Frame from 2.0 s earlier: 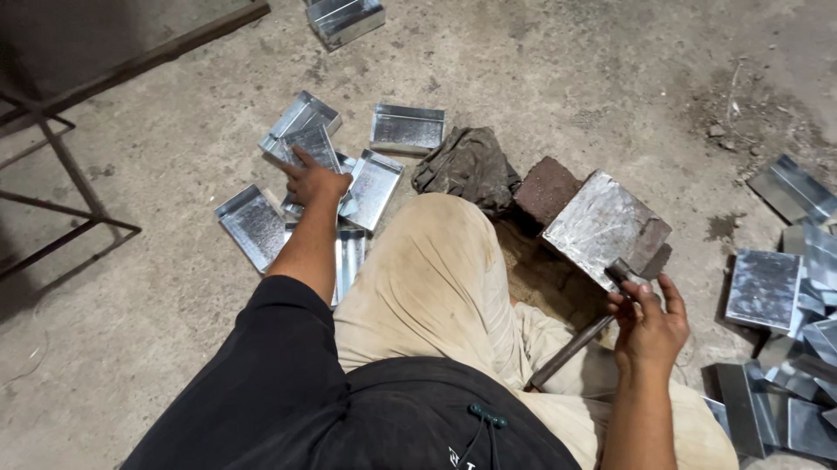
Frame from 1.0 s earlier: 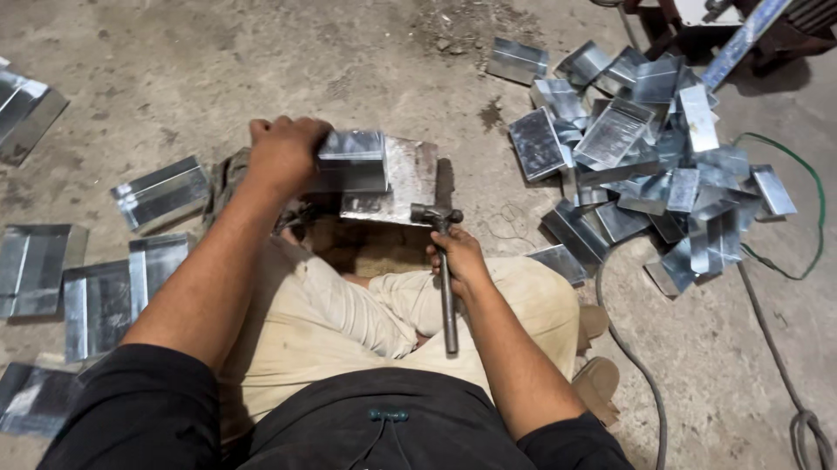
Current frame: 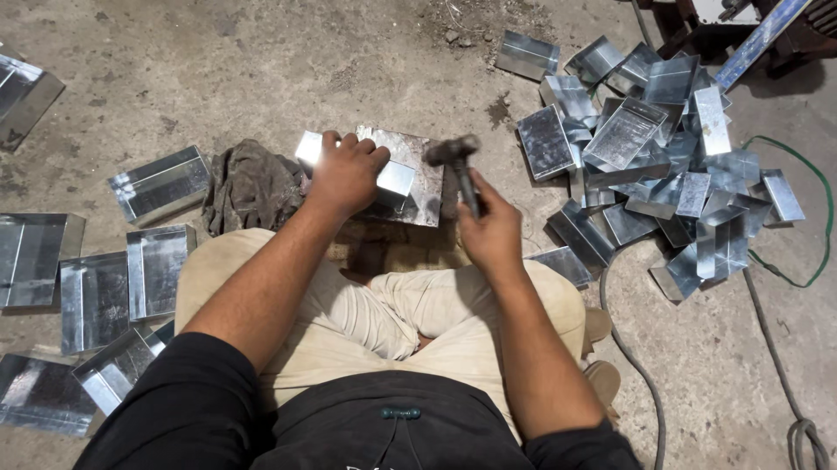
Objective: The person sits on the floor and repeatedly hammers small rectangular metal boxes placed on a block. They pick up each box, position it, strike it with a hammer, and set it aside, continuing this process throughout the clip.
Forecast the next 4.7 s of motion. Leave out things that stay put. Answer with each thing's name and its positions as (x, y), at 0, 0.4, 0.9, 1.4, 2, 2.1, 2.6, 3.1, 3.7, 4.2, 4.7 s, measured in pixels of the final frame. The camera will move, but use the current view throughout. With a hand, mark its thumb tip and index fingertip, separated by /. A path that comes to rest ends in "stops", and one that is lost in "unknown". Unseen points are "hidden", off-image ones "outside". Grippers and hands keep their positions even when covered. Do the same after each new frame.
ball-peen hammer: (469, 202) (475, 254) (469, 244) (466, 233) (719, 211) (744, 260) (465, 242) (475, 257) (601, 153) (504, 174) (471, 258)
rectangular sheet-metal box: (356, 170) (372, 183) (375, 184) (372, 179) (347, 203) (348, 205) (365, 192) (391, 162) (396, 175) stops
left hand: (366, 172)/(379, 159) (383, 169)/(378, 152) (382, 224)/(386, 144) (376, 219)/(382, 144) (365, 188)/(354, 202) (364, 185)/(358, 211) (372, 197)/(341, 144) (354, 161)/(358, 127) (370, 176)/(372, 146) (371, 175)/(372, 146) (369, 168)/(362, 142)
right hand: (463, 208)/(476, 173) (464, 240)/(478, 215) (458, 237)/(470, 209) (463, 233)/(472, 211) (659, 225)/(702, 207) (622, 225)/(661, 207) (458, 246)/(467, 220) (463, 246)/(473, 221) (561, 167)/(579, 155) (492, 181)/(500, 149) (461, 242)/(470, 221)

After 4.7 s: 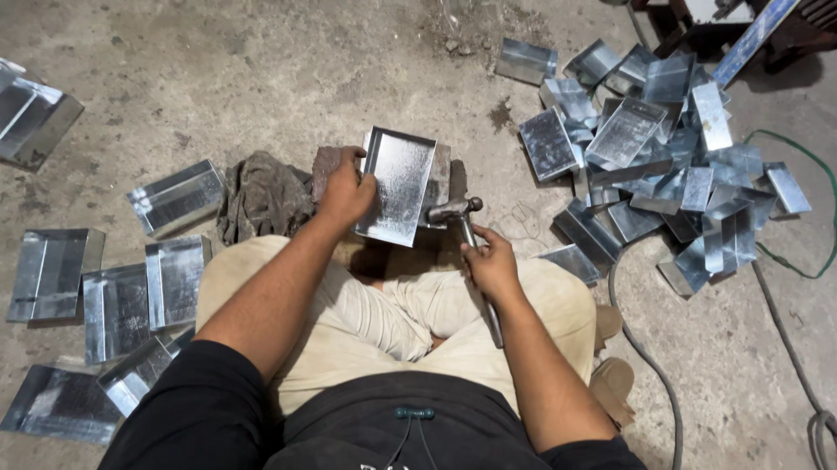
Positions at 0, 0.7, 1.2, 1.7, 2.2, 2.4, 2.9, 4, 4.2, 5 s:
ball-peen hammer: (475, 258) (494, 222) (477, 232) (482, 230) (626, 110) (489, 96) (428, 131) (482, 250) (478, 253) (457, 229)
rectangular sheet-metal box: (396, 185) (367, 191) (367, 189) (350, 201) (394, 183) (397, 183) (403, 189) (384, 199) (370, 191) (363, 174)
left hand: (369, 176)/(360, 152) (398, 183)/(368, 152) (392, 197)/(373, 154) (349, 172)/(349, 162) (363, 179)/(372, 151) (362, 183)/(371, 152) (367, 189)/(370, 153) (368, 175)/(367, 169) (381, 174)/(362, 151) (371, 184)/(369, 137)
right hand: (464, 243)/(471, 223) (477, 225)/(489, 202) (467, 234)/(473, 210) (470, 233)/(477, 207) (577, 146)/(607, 122) (465, 131)/(477, 102) (421, 152)/(413, 117) (472, 236)/(480, 220) (467, 241)/(476, 225) (450, 226)/(453, 200)

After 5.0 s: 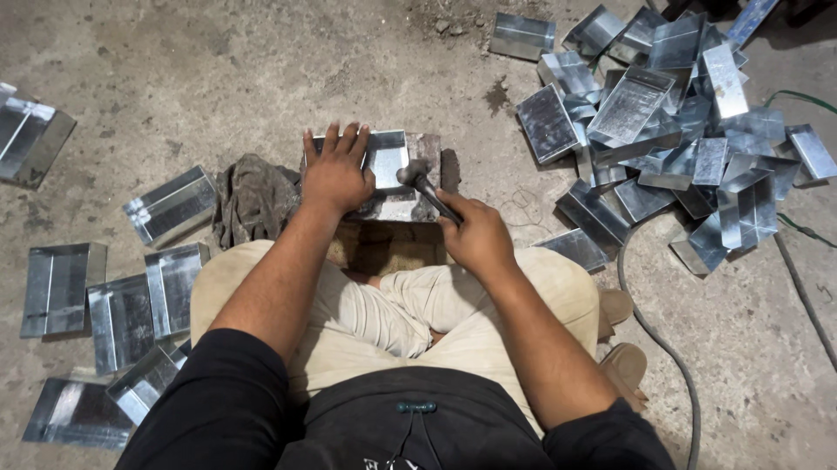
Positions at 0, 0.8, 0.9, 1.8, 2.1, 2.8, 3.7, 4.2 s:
ball-peen hammer: (451, 215) (461, 221) (461, 222) (502, 179) (520, 159) (507, 172) (464, 176) (477, 174)
rectangular sheet-metal box: (358, 163) (360, 165) (360, 168) (342, 195) (341, 197) (381, 150) stops
left hand: (366, 173)/(362, 126) (381, 173)/(360, 127) (386, 183)/(359, 130) (347, 176)/(349, 197) (350, 177)/(346, 198) (391, 189)/(347, 119) (392, 190)/(346, 116) (385, 188)/(346, 110)
right hand: (444, 212)/(446, 185) (453, 224)/(461, 202) (451, 226)/(459, 202) (487, 193)/(496, 167) (493, 181)/(511, 161) (501, 198)/(514, 166) (458, 178)/(461, 153) (468, 186)/(474, 152)

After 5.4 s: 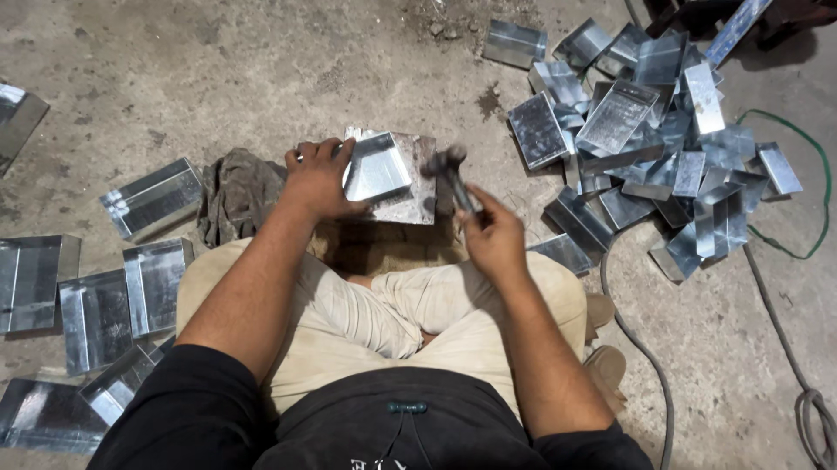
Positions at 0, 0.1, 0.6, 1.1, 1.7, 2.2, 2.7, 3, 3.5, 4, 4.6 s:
ball-peen hammer: (466, 209) (478, 191) (452, 213) (463, 230) (430, 201) (465, 217) (663, 94) (424, 147) (426, 141) (457, 244) (455, 239)
rectangular sheet-metal box: (356, 170) (356, 170) (355, 172) (354, 187) (351, 184) (369, 186) (408, 172) (399, 171) (394, 166) (376, 162) (359, 158)
left hand: (363, 210)/(349, 139) (363, 211)/(349, 139) (361, 211)/(350, 139) (376, 210)/(354, 150) (374, 196)/(353, 145) (351, 167)/(353, 159) (382, 175)/(375, 143) (380, 172)/(372, 138) (369, 169)/(361, 136) (347, 157)/(332, 125) (332, 154)/(319, 127)
right hand: (459, 214)/(467, 185) (467, 202)/(476, 174) (447, 217)/(452, 195) (453, 219)/(462, 202) (421, 201)/(428, 176) (455, 208)/(466, 189) (602, 127)/(653, 100) (418, 156)/(413, 114) (419, 152)/(424, 117) (448, 228)/(455, 214) (442, 230)/(453, 212)

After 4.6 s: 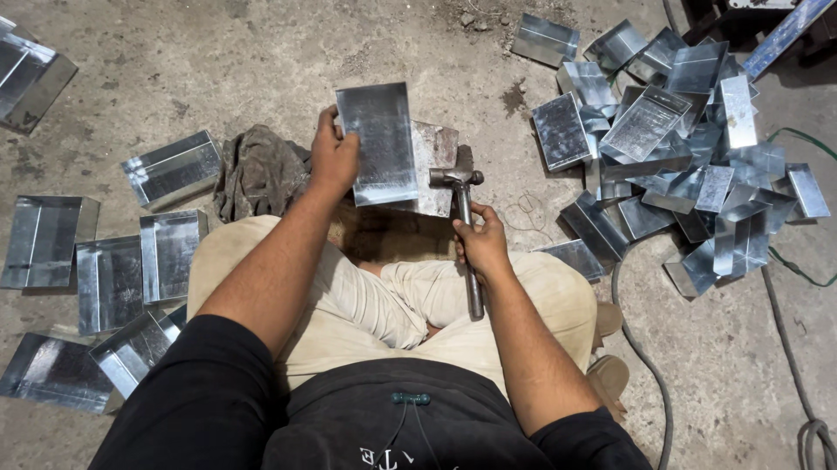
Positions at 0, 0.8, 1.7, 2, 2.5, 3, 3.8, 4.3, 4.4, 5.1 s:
ball-peen hammer: (467, 232) (417, 217) (426, 220) (466, 223) (470, 200) (457, 200) (458, 219) (451, 212) (444, 208) (444, 208)
rectangular sheet-metal box: (378, 144) (367, 126) (374, 133) (377, 135) (355, 189) (356, 189) (377, 142) (382, 155) (384, 158) (714, 89)
left hand: (352, 137)/(341, 109) (341, 124)/(321, 98) (348, 127)/(331, 101) (352, 128)/(339, 101) (355, 173)/(343, 162) (355, 175)/(340, 166) (355, 126)/(326, 74) (363, 139)/(344, 96) (367, 136)/(357, 108) (378, 137)/(373, 115)
right hand: (455, 223)/(466, 206) (412, 225)/(407, 197) (421, 230)/(419, 201) (455, 229)/(468, 201) (463, 210)/(472, 184) (447, 207)/(451, 185) (446, 217)/(459, 197) (426, 209)/(429, 192) (427, 208)/(421, 198) (689, 186)/(634, 168)

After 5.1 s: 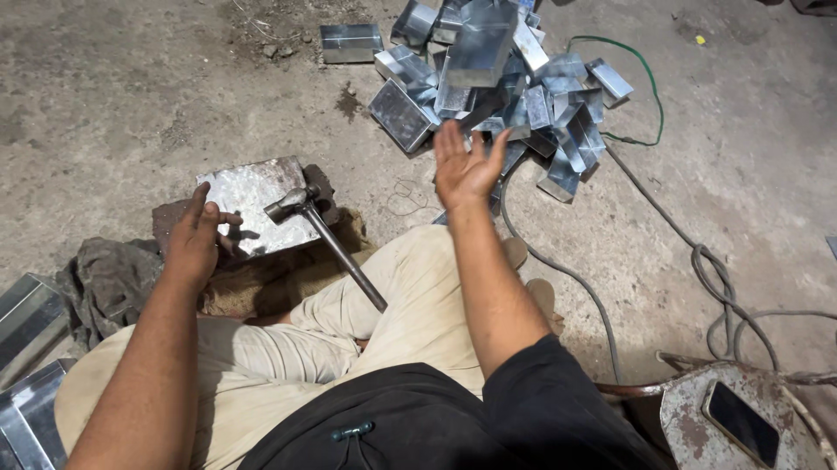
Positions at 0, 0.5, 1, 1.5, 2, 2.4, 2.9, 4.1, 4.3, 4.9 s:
ball-peen hammer: (330, 239) (345, 251) (342, 232) (336, 239) (329, 242) (335, 248) (364, 250) (324, 240) (328, 221) (318, 234)
rectangular sheet-metal box: (481, 46) (422, 92) stops
rectangular sheet-metal box: outside outside outside outside outside outside (190, 225) (172, 230) stops
left hand: (215, 204)/(206, 184) (134, 242)/(115, 222) outside outside/(68, 466) outside outside (149, 216)/(141, 209) (248, 253)/(206, 183) stops
right hand: (503, 131)/(464, 131) (324, 242)/(321, 235) (323, 246)/(319, 235) (326, 232)/(321, 224) (326, 227)/(322, 218) (327, 239)/(337, 216) (344, 249)/(343, 239) (320, 250)/(308, 218) (320, 244)/(312, 214) (315, 253)/(301, 225)

